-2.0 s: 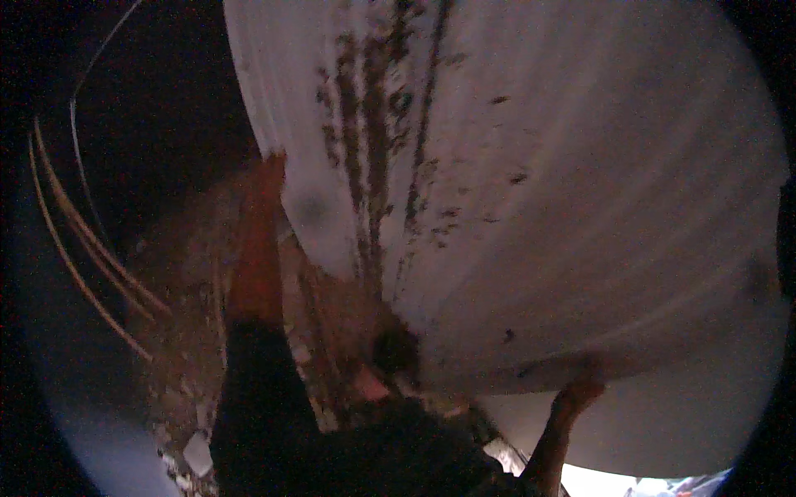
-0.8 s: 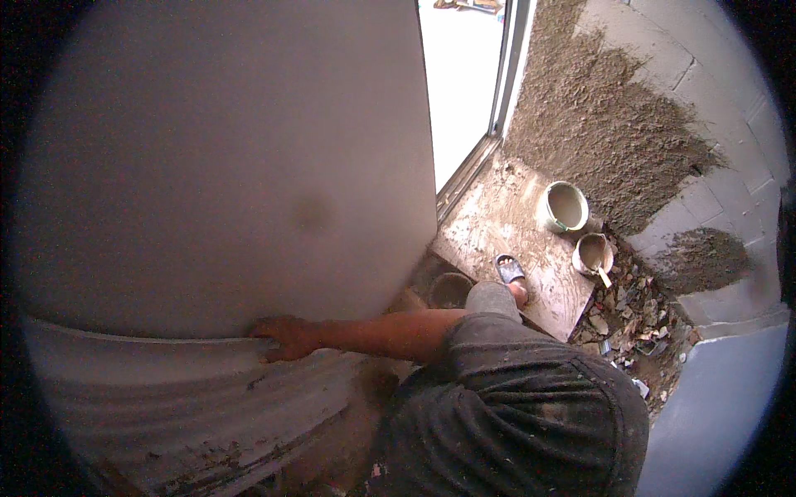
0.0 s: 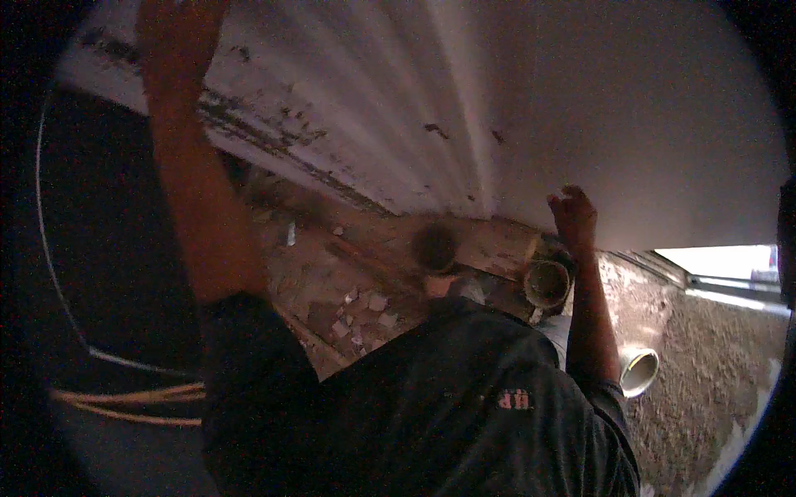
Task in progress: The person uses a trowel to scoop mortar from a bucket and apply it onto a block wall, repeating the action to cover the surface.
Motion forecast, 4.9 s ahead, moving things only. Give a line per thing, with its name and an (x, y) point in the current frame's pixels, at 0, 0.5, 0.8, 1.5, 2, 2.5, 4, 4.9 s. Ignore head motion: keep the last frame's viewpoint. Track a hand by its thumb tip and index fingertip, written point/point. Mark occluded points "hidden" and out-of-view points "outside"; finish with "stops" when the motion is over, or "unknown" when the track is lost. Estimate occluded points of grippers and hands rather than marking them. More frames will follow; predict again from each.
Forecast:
white corrugated sheet: (348, 106) (470, 154) (327, 118) stops
left hand: (206, 82)/(180, 72) outside (732, 285)/(766, 271) (700, 360)/(713, 342) (634, 315)/(633, 307) (660, 348)/(659, 336) (546, 477)/(549, 460) unknown
right hand: (549, 200)/(562, 190) (603, 376)/(600, 380) (572, 401)/(565, 404) (569, 452)/(564, 451) (538, 450)/(535, 448) (561, 493)/(558, 492) outside (575, 491)/(576, 489)

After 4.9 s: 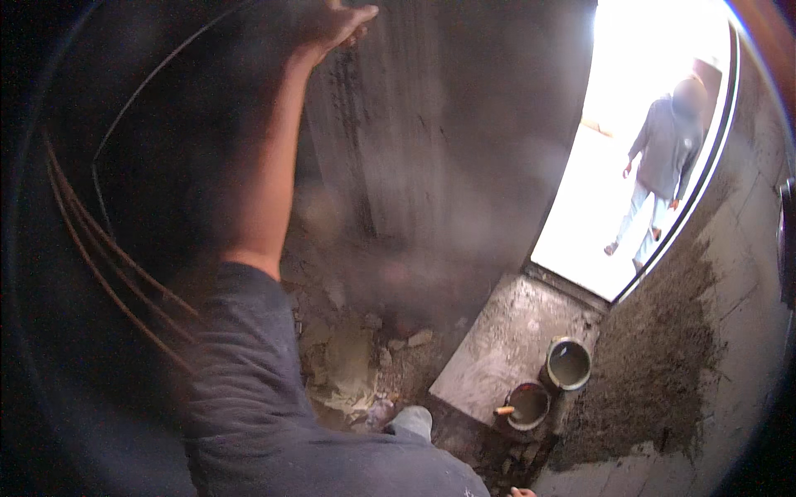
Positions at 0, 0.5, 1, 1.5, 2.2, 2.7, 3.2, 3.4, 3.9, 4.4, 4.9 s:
orange mortar bucket: (527, 406) (527, 406) (527, 406) (522, 403) (514, 406) (498, 403) (490, 401) (475, 398) (458, 386) (467, 377) (471, 382)
green bucket with yellow handle: (567, 364) (567, 364) (567, 364) (567, 364) (567, 364) (567, 364) (562, 357) (552, 367) (519, 389) stops
wooden-handled trowel: (511, 410) (511, 410) (511, 410) (516, 409) (522, 412) (516, 401) (478, 387) (478, 387) (478, 387) (478, 387) (469, 398)
left hand: (373, 22)/outside (441, 391)/(436, 380) (493, 409)/(496, 392) (522, 389)/(512, 388) (499, 400)/(492, 398) (484, 393)/(476, 393) (473, 390)/(464, 392) (458, 386)/(450, 388) (448, 371)/(439, 370) (479, 394)/(475, 394) (455, 368)/(448, 368)
right hand: (512, 488)/(512, 490) (487, 496)/outside (503, 428)/(499, 432) (501, 409)/(498, 410) (513, 427)/(517, 427) (507, 418)/(514, 414) (557, 376)/(555, 376) (542, 388)/(540, 389) (493, 414)/(490, 417) (498, 384)/(493, 386) (466, 405)/(473, 408)

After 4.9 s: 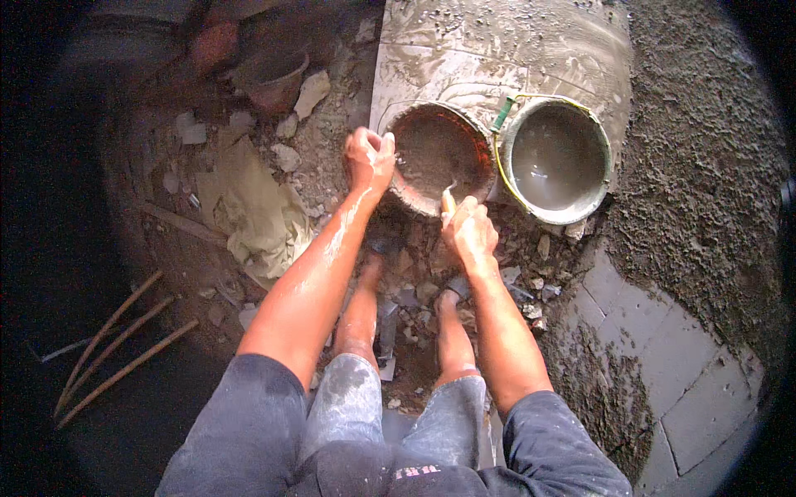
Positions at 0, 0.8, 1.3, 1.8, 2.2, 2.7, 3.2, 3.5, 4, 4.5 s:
orange mortar bucket: (438, 158) (440, 164) (439, 170) (449, 173) (443, 177) (438, 171) (438, 180) stops
wooden-handled trowel: (448, 193) (468, 150) (433, 211) (479, 153) (449, 197) (474, 165) (446, 216) (476, 170) (462, 217) (453, 220)
left hand: (391, 138)/(377, 142) (396, 160)/(389, 156) (395, 164)/(388, 163) (416, 199)/(409, 201) (407, 205)/(401, 207) (400, 187)/(388, 191) (400, 200)/(389, 205) (404, 201)/(394, 204) (403, 213)/(397, 213) (404, 209)/(399, 207)
right hand: (448, 210)/(465, 210) (473, 168)/(478, 170) (444, 227)/(442, 218) (493, 188)/(486, 177) (475, 233)/(470, 219) (477, 183)/(480, 184) (464, 253)/(466, 236) (500, 211)/(486, 189) (472, 254)/(472, 233) (468, 238)/(463, 236)

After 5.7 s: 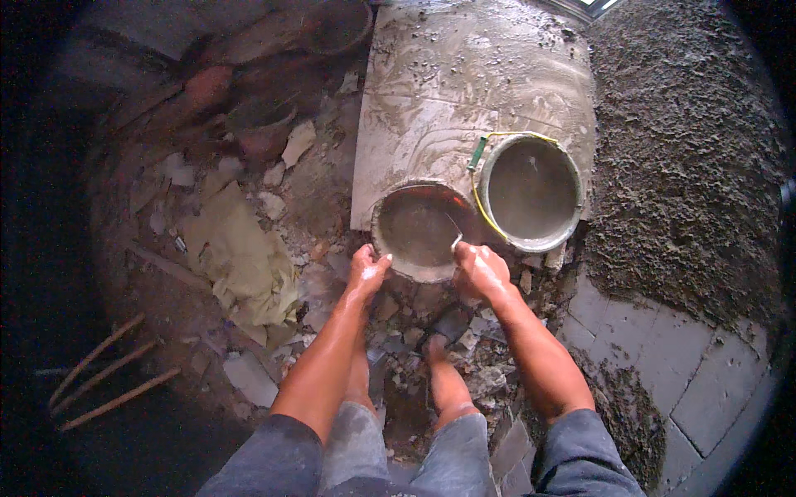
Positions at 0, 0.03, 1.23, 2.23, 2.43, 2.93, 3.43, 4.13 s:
orange mortar bucket: (424, 230) (427, 230) (422, 226) (405, 263) (415, 291) (518, 378) (478, 432) (339, 385)
wooden-handled trowel: (456, 240) (456, 244) (454, 232) (458, 281) (518, 297) (552, 393) (496, 473) outside
left hand: (391, 254)/(383, 254) (392, 252)/(383, 253) (391, 246)/(385, 244) (366, 290)/(356, 282) (370, 323)/(359, 318) (441, 409)/(446, 396) (390, 444)/(405, 428) (242, 430)/(220, 371)
right hand: (463, 261)/(462, 255) (461, 263)/(462, 258) (466, 260)/(462, 243) (473, 301)/(475, 305) (547, 335)/(552, 330) (567, 407)/(577, 398) outside outside

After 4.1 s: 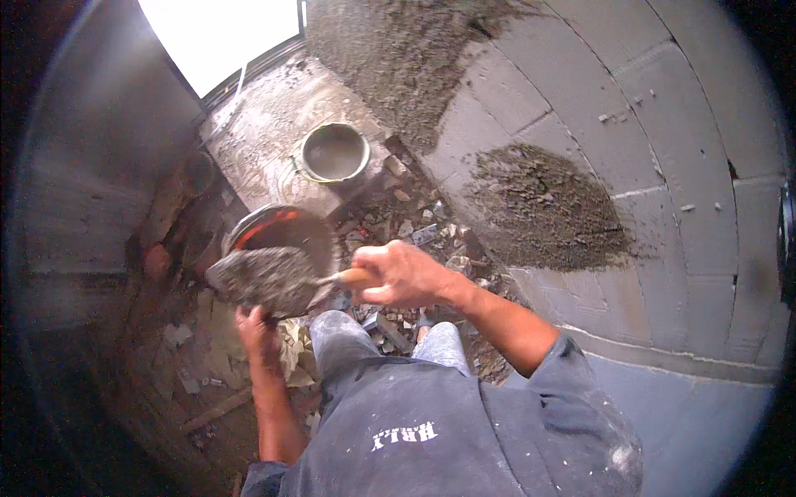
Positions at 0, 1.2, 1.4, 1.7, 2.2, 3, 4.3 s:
orange mortar bucket: (281, 248) (434, 265) (415, 263) (370, 276) (365, 324) (414, 316) (422, 347)
wooden-handled trowel: (305, 281) (474, 273) (460, 284) (419, 296) (576, 181) (464, 316) (542, 313)
left hand: (263, 303)/(246, 293) (407, 296)/(402, 283) (393, 298)/(388, 288) (352, 323)/(330, 314) (361, 368)/(347, 370) (394, 349)/(385, 345) (405, 385)/(397, 382)
right hand: (361, 293)/(370, 273) (492, 278)/(496, 268) (483, 296)/(480, 282) (467, 305)/(461, 289) (587, 208)/(584, 209) (488, 320)/(487, 309) (572, 322)/(569, 314)

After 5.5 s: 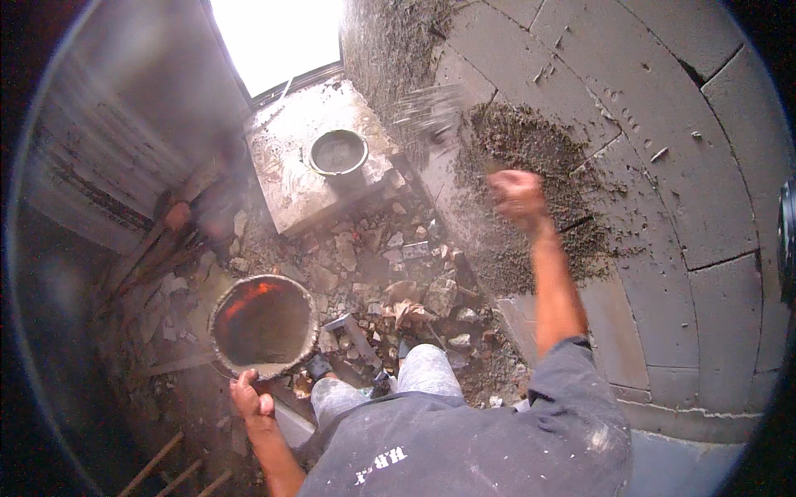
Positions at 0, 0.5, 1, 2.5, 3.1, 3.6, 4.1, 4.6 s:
orange mortar bucket: (264, 326) (302, 320) (292, 313) (302, 303) (289, 323) (347, 310) (312, 314) (298, 325)
wooden-handled trowel: (485, 165) (367, 288) (317, 327) (327, 316) (416, 282) (395, 285) (332, 326) (444, 244)
left hand: (251, 374)/(245, 370) (275, 350)/(269, 343) (265, 346)/(260, 336) (284, 328)/(282, 323) (276, 351)/(269, 347) (325, 333)/(321, 328) (292, 340)/(286, 336) (288, 352)/(280, 349)
right hand: (497, 185)/(492, 181) (406, 302)/(410, 294) (353, 347)/(361, 336) (354, 329)/(357, 318) (437, 298)/(439, 296) (421, 296)/(422, 294) (363, 337)/(368, 329) (454, 264)/(458, 265)

